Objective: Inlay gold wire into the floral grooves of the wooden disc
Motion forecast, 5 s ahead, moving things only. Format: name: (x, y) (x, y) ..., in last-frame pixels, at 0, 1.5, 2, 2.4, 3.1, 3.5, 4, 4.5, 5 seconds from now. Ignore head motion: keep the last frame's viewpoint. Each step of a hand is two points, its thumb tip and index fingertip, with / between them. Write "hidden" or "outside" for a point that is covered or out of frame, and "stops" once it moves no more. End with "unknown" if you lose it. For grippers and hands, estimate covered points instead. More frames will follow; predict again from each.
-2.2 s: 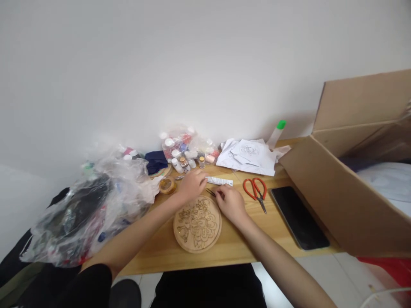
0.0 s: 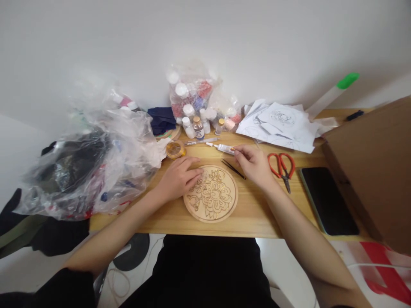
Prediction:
black tweezers: (234, 169) (234, 169) (234, 169) (234, 169) (234, 169) (233, 166) (263, 132) (219, 164) (217, 167)
white glue tube: (226, 149) (234, 150) (234, 150) (234, 150) (233, 151) (225, 152) stops
left hand: (199, 175)/(202, 173) (201, 174)/(201, 173) (202, 173)/(200, 173) (203, 172)/(201, 173) (211, 157)/(209, 163) (209, 155)/(206, 164) (208, 155)/(207, 164) (206, 152)/(210, 153) (205, 155)/(211, 153)
right hand: (236, 152)/(231, 158) (227, 160)/(221, 157) (227, 161)/(221, 159) (228, 161)/(221, 158) (247, 153)/(245, 153) (230, 169)/(223, 161) (240, 129)/(228, 122) (205, 165)/(205, 165) (205, 171)/(206, 169)

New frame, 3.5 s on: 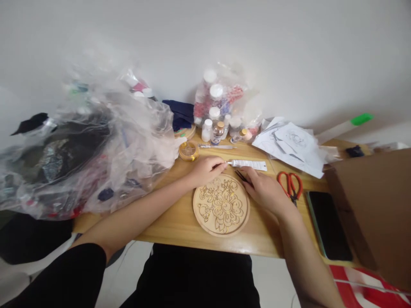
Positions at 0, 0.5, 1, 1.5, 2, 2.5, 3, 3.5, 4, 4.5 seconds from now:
black tweezers: (243, 177) (309, 159) (235, 175) (234, 178) (221, 194) (220, 185) (243, 174) (238, 166) (242, 167) (238, 171)
left hand: (226, 164)/(222, 172) (226, 164)/(222, 173) (223, 160)/(226, 161) (221, 163)/(227, 162) (220, 164)/(227, 164) (221, 164)/(226, 165) (220, 165)/(226, 164) (221, 165)/(228, 158) (228, 167)/(227, 167) (225, 172)/(226, 170)
right hand: (244, 182)/(238, 171) (295, 153)/(278, 140) (224, 174)/(223, 175) (222, 180)/(223, 178) (226, 178)/(223, 178) (220, 191)/(228, 196) (243, 168)/(243, 163) (239, 169)/(236, 161) (235, 169)/(238, 164) (224, 173)/(227, 168)

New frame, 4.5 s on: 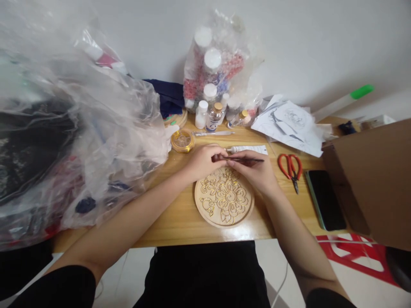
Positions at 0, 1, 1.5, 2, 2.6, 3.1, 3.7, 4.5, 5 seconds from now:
black tweezers: (243, 159) (228, 173) (230, 172) (243, 157) (240, 157) (240, 156) (318, 135) (305, 196) (267, 193)
left hand: (226, 162)/(228, 159) (218, 150)/(226, 151) (218, 150)/(225, 151) (215, 144)/(223, 144) (215, 147)/(224, 148) (215, 147)/(223, 149) (215, 149)/(224, 150) (225, 144)/(223, 136) unknown
right hand: (227, 163)/(229, 158) (214, 176)/(212, 175) (216, 174)/(214, 174) (229, 157)/(228, 158) (227, 156)/(227, 157) (228, 156)/(229, 156) (321, 129)/(306, 150) (297, 194)/(285, 185) (270, 207)/(258, 187)

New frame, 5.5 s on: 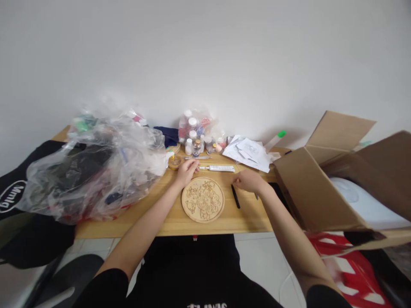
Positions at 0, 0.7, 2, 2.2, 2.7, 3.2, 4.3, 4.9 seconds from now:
strand of gold wire: hidden hidden hidden hidden (217, 195) (215, 194) (218, 190) (235, 210)
left hand: (200, 165)/(200, 162) (185, 191)/(188, 190) (182, 195)/(185, 191) (199, 200)/(202, 199) (211, 203)/(210, 214) (208, 203)/(208, 211) (194, 210)/(186, 191) (188, 192)/(186, 184)
right hand: (231, 187)/(232, 182) (236, 178)/(239, 176) unknown

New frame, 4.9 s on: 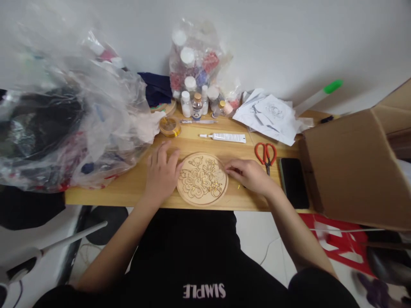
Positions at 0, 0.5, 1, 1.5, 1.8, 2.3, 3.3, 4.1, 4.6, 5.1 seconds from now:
strand of gold wire: (238, 187) (218, 174) (220, 210) (216, 210) (216, 210) (221, 216) (223, 218) (226, 220) stops
left hand: (182, 163)/(181, 153) (214, 175)/(212, 177) (215, 180)/(213, 186) (214, 182)/(215, 186) (216, 183)/(217, 185) (217, 188)/(215, 193) (221, 190)/(223, 188) (220, 190)/(225, 187) (224, 190)/(229, 185) (225, 191)/(232, 184)
right hand: (226, 171)/(223, 173) (223, 172)/(218, 173) (221, 180)/(217, 180) (223, 184)/(218, 182) (224, 186)/(220, 185) (222, 191)/(220, 190) (225, 194)/(224, 193) (229, 194)/(229, 194) stops

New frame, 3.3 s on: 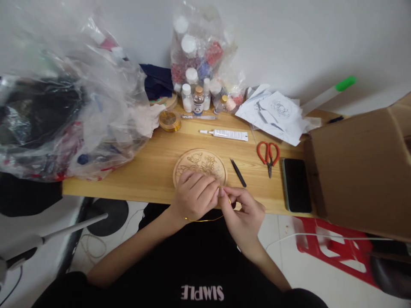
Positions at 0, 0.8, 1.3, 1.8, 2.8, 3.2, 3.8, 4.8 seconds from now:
strand of gold wire: (218, 217) (221, 220) (220, 220) (222, 221) (227, 220) (225, 220) (226, 192) (237, 192)
left hand: (217, 188)/(220, 186) (217, 187)/(223, 185) (220, 188)/(227, 183) (222, 189)/(230, 182) (224, 184)/(220, 200) (217, 193)/(217, 206) (210, 186)/(210, 174) (218, 208)/(219, 196)
right hand: (222, 193)/(221, 192) (227, 193)/(226, 192) (226, 194)/(225, 193) (227, 195)/(228, 194) (225, 192)/(224, 193) (221, 196)/(219, 197) (228, 178)/(225, 176) (246, 173)/(243, 173)

